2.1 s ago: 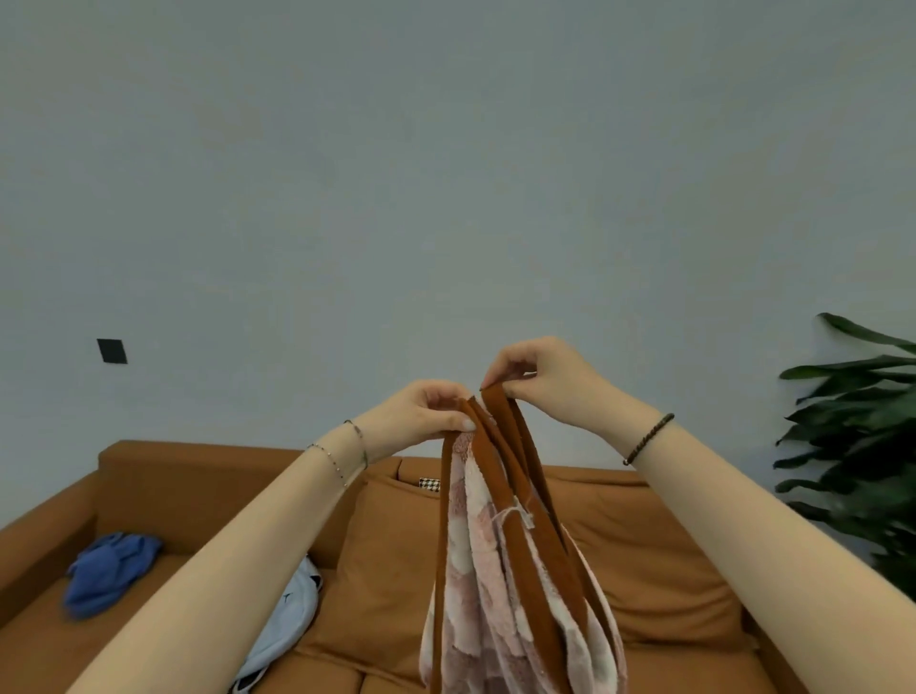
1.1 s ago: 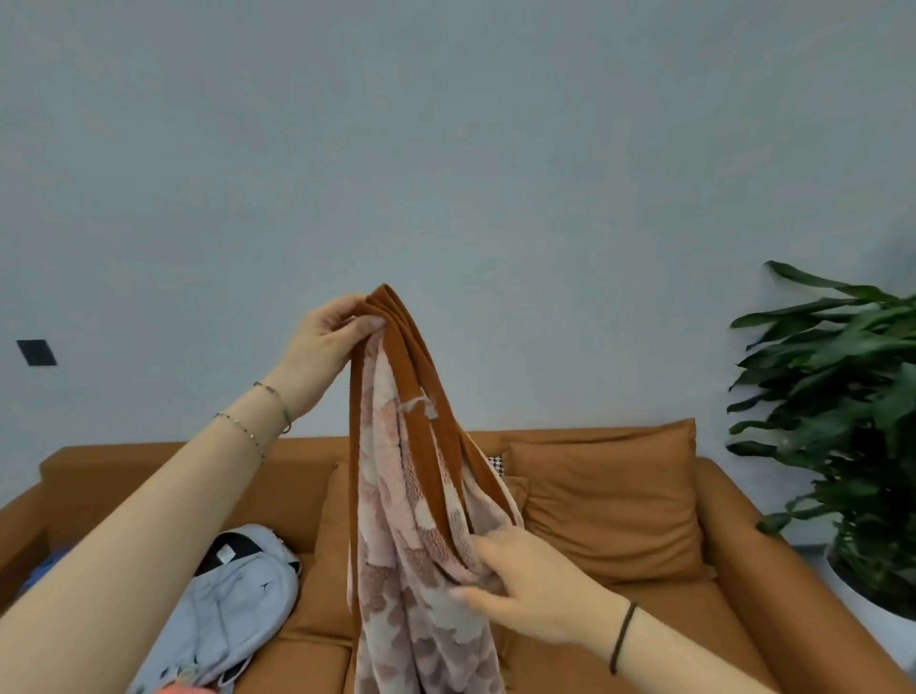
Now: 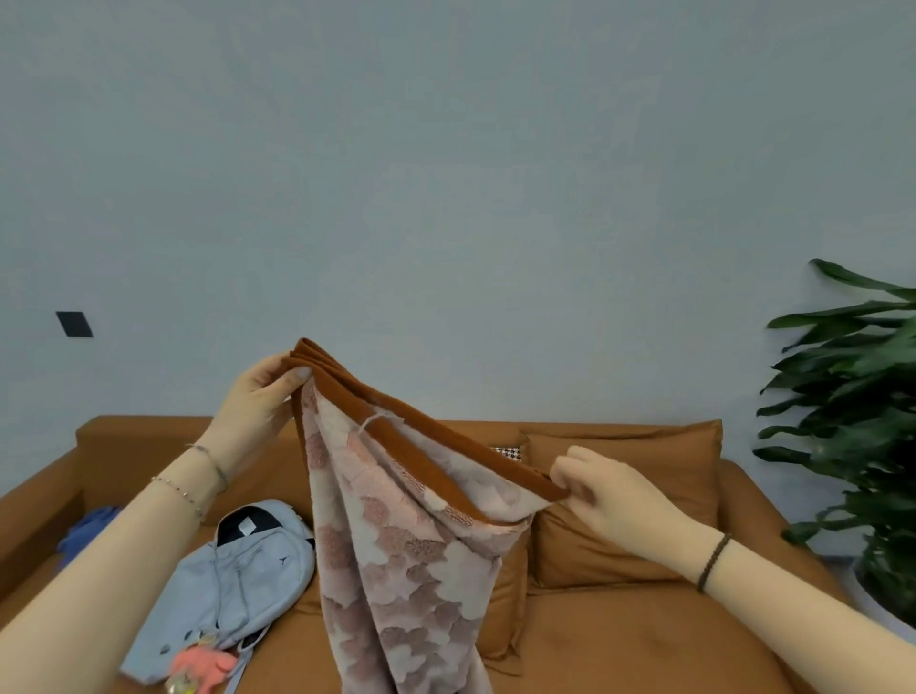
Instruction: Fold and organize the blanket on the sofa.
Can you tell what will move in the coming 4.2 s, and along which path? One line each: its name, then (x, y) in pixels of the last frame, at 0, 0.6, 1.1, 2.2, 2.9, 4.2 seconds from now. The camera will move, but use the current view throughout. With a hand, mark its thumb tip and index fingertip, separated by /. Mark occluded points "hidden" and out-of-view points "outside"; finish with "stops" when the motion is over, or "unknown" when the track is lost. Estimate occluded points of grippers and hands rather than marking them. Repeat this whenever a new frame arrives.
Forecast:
pink floral blanket with brown trim: (408, 522) (396, 522) (400, 527) (395, 570) (424, 571) (427, 566)
left hand: (309, 369)/(322, 372) (316, 365)/(323, 368) (334, 365)/(345, 362) (315, 425)/(328, 422) (356, 429)/(363, 423) (361, 421)/(366, 417)
right hand: (570, 494)/(569, 489) (531, 464)/(538, 461) (484, 518)/(482, 520) (471, 511)/(478, 525) (530, 545)/(519, 551) (561, 540)/(526, 512)

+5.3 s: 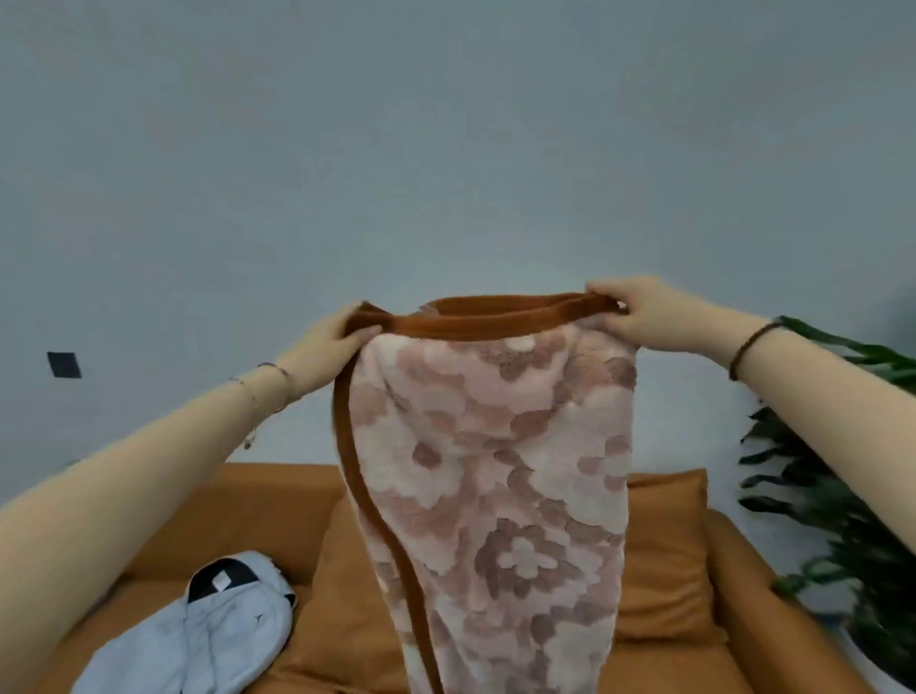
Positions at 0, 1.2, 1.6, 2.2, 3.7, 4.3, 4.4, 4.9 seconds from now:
pink floral blanket with brown trim: (497, 486) (526, 493) (519, 477) (484, 628) (479, 515) (482, 434) (489, 451) (510, 472)
left hand: (374, 311)/(382, 311) (374, 309)/(384, 317) (356, 300)/(371, 301) (365, 508)/(388, 524) (386, 400)/(387, 375) (390, 349)/(373, 303) (392, 383)/(381, 318) (390, 401)/(413, 407)
right hand: (588, 312)/(603, 313) (650, 327)/(654, 310) (660, 340)/(622, 313) (558, 562)/(545, 552) (615, 413)/(603, 403) (582, 350)/(584, 323) (591, 367)/(588, 337) (590, 433)/(579, 423)

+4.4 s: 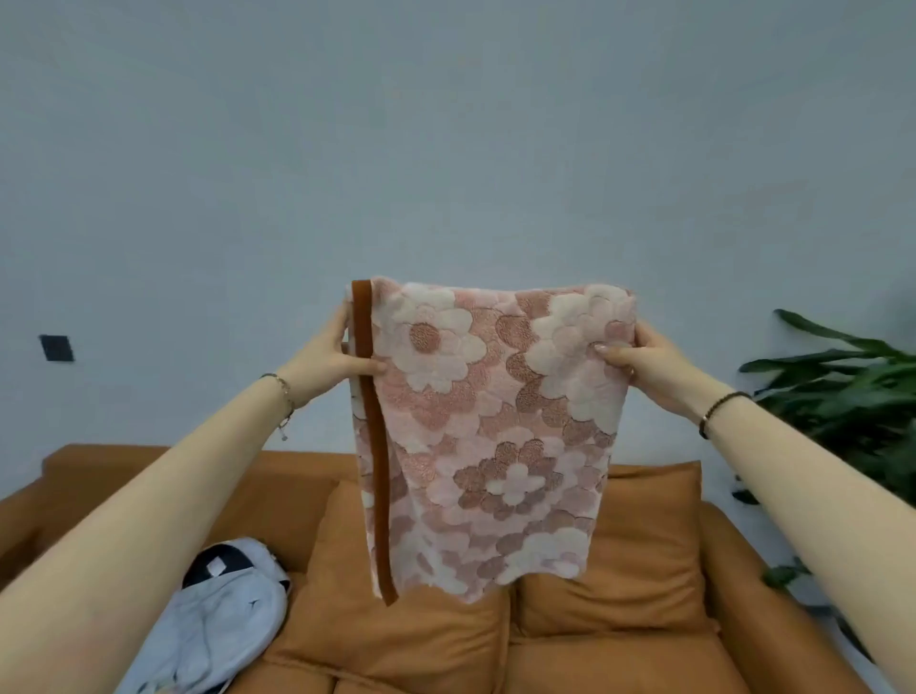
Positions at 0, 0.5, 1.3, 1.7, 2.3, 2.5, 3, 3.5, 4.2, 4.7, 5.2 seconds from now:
pink floral blanket with brown trim: (487, 434) (508, 454) (486, 573) (493, 614) (512, 585) (505, 610) (483, 584) (505, 511) (546, 653) outside outside
left hand: (390, 364)/(379, 299) (387, 380)/(410, 389) (347, 542)/(356, 509) (403, 558)/(408, 592) (391, 570)/(384, 487) (381, 576)/(401, 501) (366, 550)/(364, 519) (431, 486)/(421, 497) (441, 643)/(442, 606) outside/(489, 671) outside
right hand: (591, 351)/(588, 322) (588, 415)/(578, 407) (577, 510)/(568, 484) (588, 530)/(573, 496) (600, 504)/(605, 484) (588, 523)/(583, 487) (601, 562)/(621, 542) (588, 490)/(582, 469) (649, 648)/(634, 639) outside/(664, 682) outside

